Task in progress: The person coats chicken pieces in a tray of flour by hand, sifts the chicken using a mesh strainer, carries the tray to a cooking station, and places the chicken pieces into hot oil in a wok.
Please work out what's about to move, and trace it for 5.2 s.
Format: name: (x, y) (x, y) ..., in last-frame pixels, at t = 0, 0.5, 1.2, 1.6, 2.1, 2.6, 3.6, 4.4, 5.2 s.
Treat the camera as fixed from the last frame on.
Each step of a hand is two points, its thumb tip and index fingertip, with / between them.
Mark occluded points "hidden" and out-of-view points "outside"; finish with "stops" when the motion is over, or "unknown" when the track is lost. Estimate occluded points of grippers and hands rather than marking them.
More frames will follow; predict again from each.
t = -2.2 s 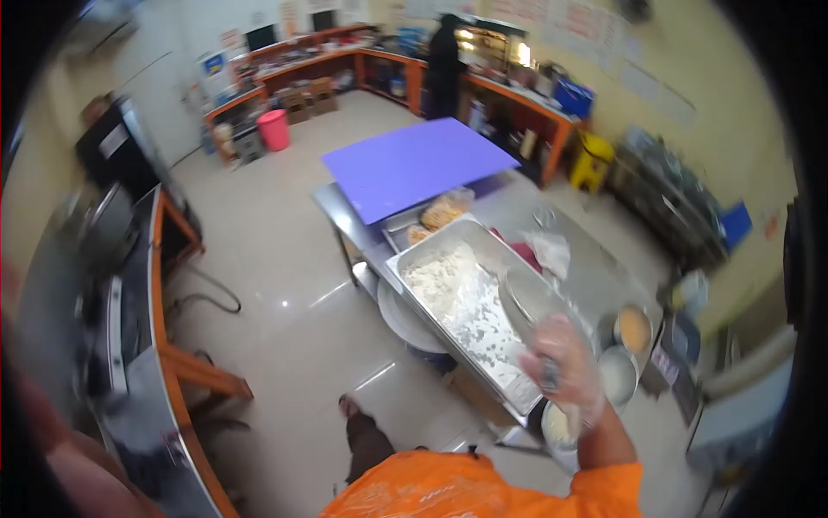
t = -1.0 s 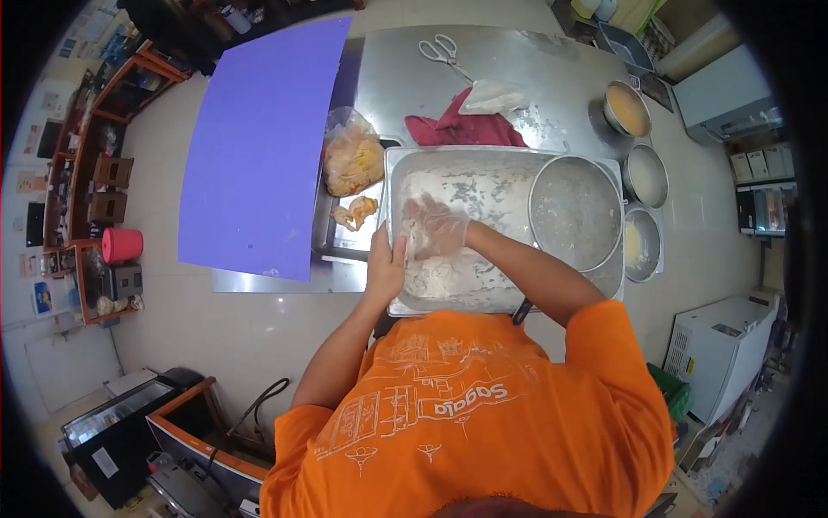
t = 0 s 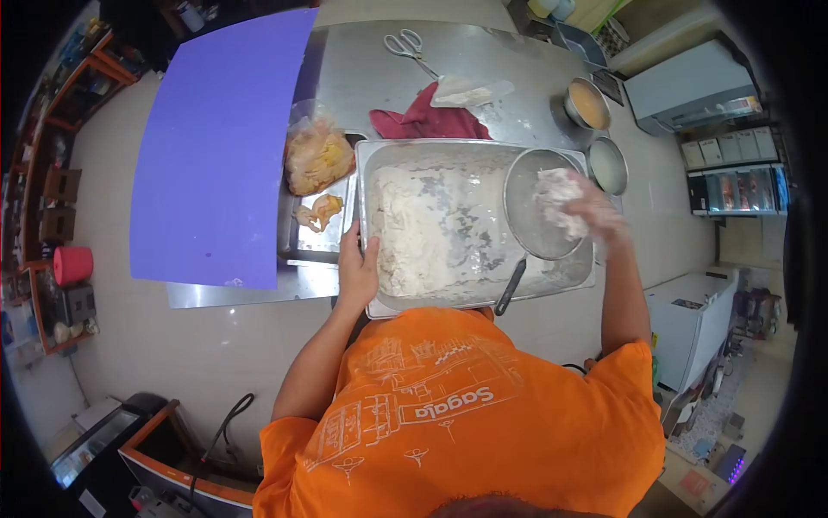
flour-coated chicken pieces: (560, 201) (539, 216) (539, 216) (539, 216) (541, 212) (535, 210) stops
right hand: (561, 211)/(554, 179) (389, 204)/(387, 178) (389, 271)/(383, 235) (423, 236)/(416, 223) (550, 203)/(562, 179) (393, 280)/(407, 244) (546, 210)/(551, 188) (385, 288)/(378, 275) (539, 219)/(531, 213)

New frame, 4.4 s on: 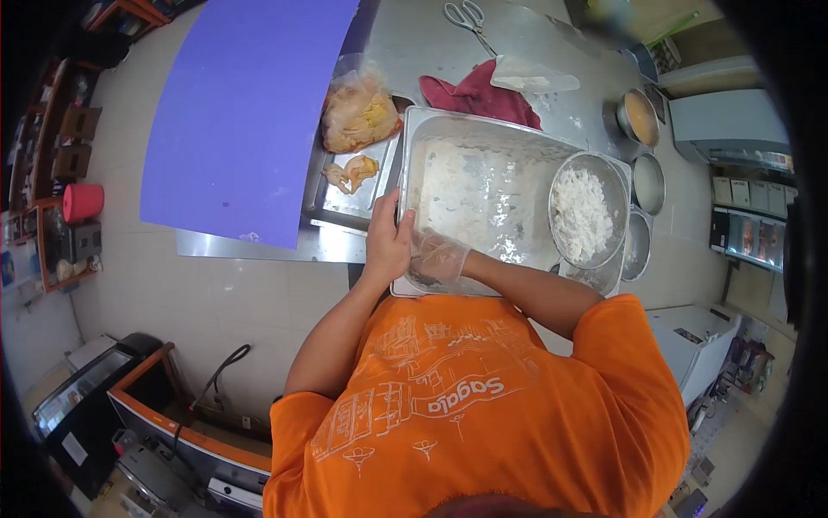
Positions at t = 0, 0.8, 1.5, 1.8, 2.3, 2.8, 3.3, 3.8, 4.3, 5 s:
mesh strainer with black handle: (589, 211) (589, 211) (589, 211) (589, 211) (589, 211) (589, 211) (589, 211) (589, 211) (584, 212) (571, 225)
flour-coated chicken pieces: (582, 214) (580, 213) (582, 213) (582, 213) (582, 213) (581, 204) (581, 216) (581, 216) (576, 216) (564, 218)
left hand: (410, 212)/(398, 192) (411, 212)/(398, 192) (411, 215)/(400, 194) (409, 213)/(399, 192) (410, 212)/(398, 191) (362, 221)/(347, 193) (269, 234)/(267, 205) (220, 248)/(223, 226) (218, 247)/(223, 225) (213, 248)/(230, 229)
right hand: (410, 264)/(405, 249) (583, 226)/(575, 217) (410, 268)/(413, 255) (421, 233)/(416, 222) (411, 267)/(409, 259) (580, 215)/(575, 195) (497, 206)/(500, 191) (592, 263)/(591, 258) (587, 252)/(582, 248) (583, 273)/(580, 273)

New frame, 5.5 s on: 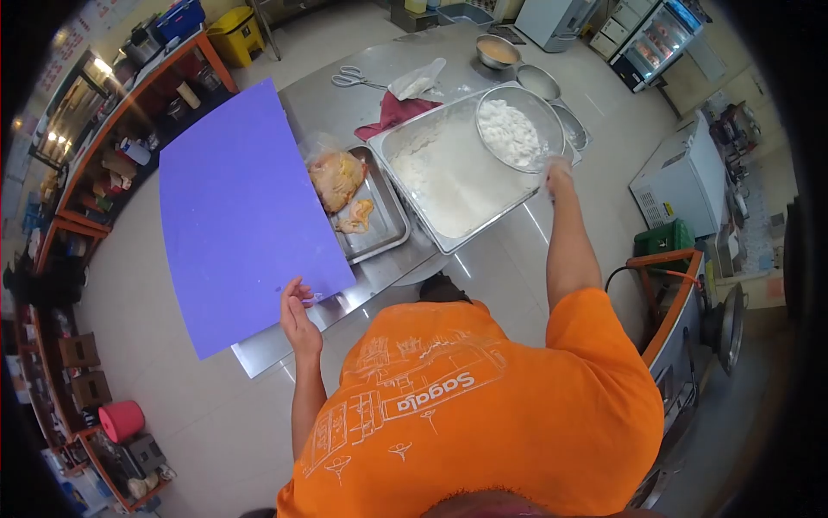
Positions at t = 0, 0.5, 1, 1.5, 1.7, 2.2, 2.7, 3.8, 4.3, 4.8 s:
mesh strainer with black handle: (520, 129) (507, 135) (514, 141) (521, 135) (515, 135) (519, 133) (508, 134) (515, 133) (504, 136) (507, 145)
right hand: (545, 161)/(541, 163) (547, 166)/(544, 169) (545, 169)/(545, 172) (540, 170)/(539, 173) (544, 166)/(542, 168) (541, 166)/(538, 168) (536, 168)/(535, 171) (534, 168)/(535, 172) (535, 167)/(534, 171) (533, 177)/(535, 182)

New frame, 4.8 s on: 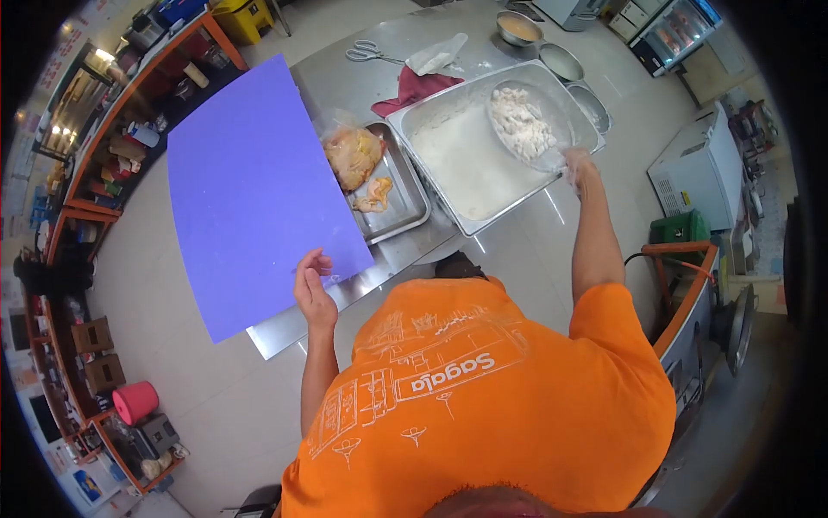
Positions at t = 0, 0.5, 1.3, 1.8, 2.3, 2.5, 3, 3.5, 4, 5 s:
mesh strainer with black handle: (530, 126) (542, 114) (531, 123) (528, 119) (529, 111) (533, 113) (525, 127) (543, 115) (525, 122) (556, 103)
flour-coated chicken pieces: (521, 123) (532, 116) (522, 117) (515, 120) (519, 121) (523, 120) (519, 119) (531, 120) (517, 120) (548, 102)
left hand: (307, 271)/(320, 254) (312, 265)/(325, 249) (314, 268)/(328, 253) (312, 269)/(326, 254) (310, 262)/(324, 246) (310, 264)/(325, 246) (310, 260)/(326, 243) (311, 260)/(328, 244) (315, 251)/(331, 234) (287, 280)/(299, 262)
right hand: (555, 159)/(557, 164) (565, 146)/(563, 149) (567, 145)/(568, 152) (555, 156)/(555, 161) (562, 145)/(562, 153) (563, 147)/(562, 154) (565, 149)/(564, 157) (569, 149)/(567, 154) (560, 151)/(560, 155) (571, 133)/(570, 140)

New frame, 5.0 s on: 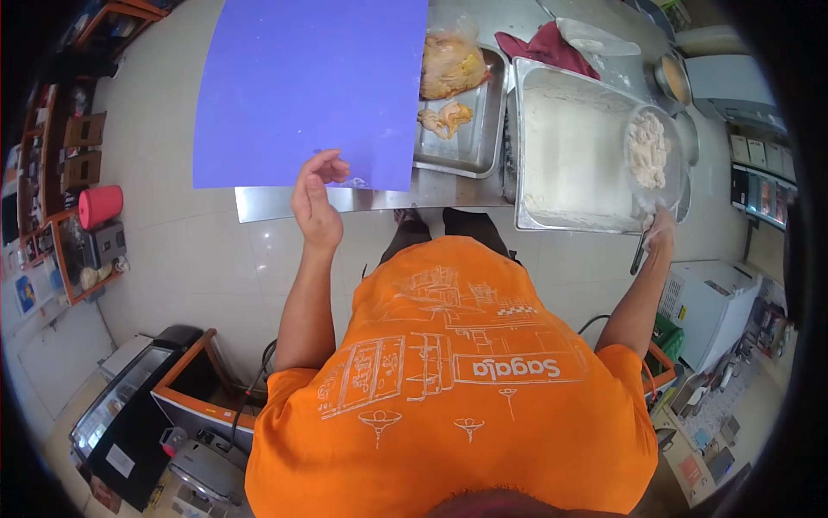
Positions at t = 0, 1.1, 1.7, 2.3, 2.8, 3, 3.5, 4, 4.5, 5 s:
metal flour tray: (589, 153) (589, 153) (587, 160) (604, 216) (566, 309) (581, 323) (625, 318) (657, 303) (652, 305) (653, 309)
mesh strainer with black handle: (653, 158) (638, 148) (626, 337) stops
flour-coated chicken pieces: (647, 150) (624, 329) stops
left hand: (309, 176)/(335, 156) (316, 178)/(344, 154) (518, 183)/(508, 182) (534, 224)/(523, 219) (500, 313)/(491, 307) (530, 335)/(523, 329) (608, 323)/(618, 312) (699, 254)/(705, 253) (706, 265)/(709, 267) (701, 272)/(705, 271)
right hand: (656, 203)/(650, 207) (648, 190)/(638, 187) (676, 181)/(681, 185) (673, 282)/(670, 289) (623, 363)/(616, 367) (628, 370)/(622, 374) (626, 376)/(620, 380) (635, 385)/(623, 386) (608, 356)/(598, 356) (606, 341)/(602, 349)

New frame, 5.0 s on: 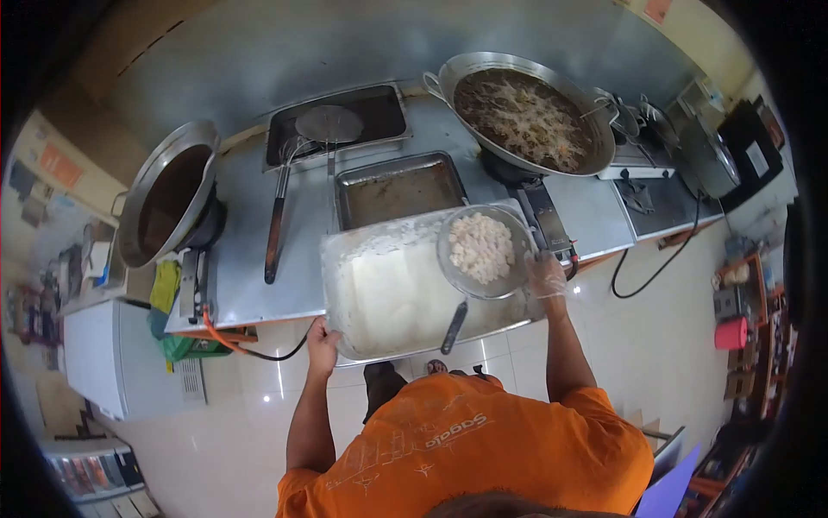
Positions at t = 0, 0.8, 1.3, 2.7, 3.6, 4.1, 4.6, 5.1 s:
flour-coated chicken pieces: (480, 247) (482, 233) (490, 236) (487, 242) (517, 221) (588, 125) (533, 114) (522, 106)
right hand: (532, 262)/(533, 253) (464, 258)/(473, 218) (478, 236)/(481, 221) (479, 266)/(476, 238) (522, 229)/(526, 196) (607, 125)/(599, 95) (530, 103)/(526, 98) (587, 15)/(588, 14)

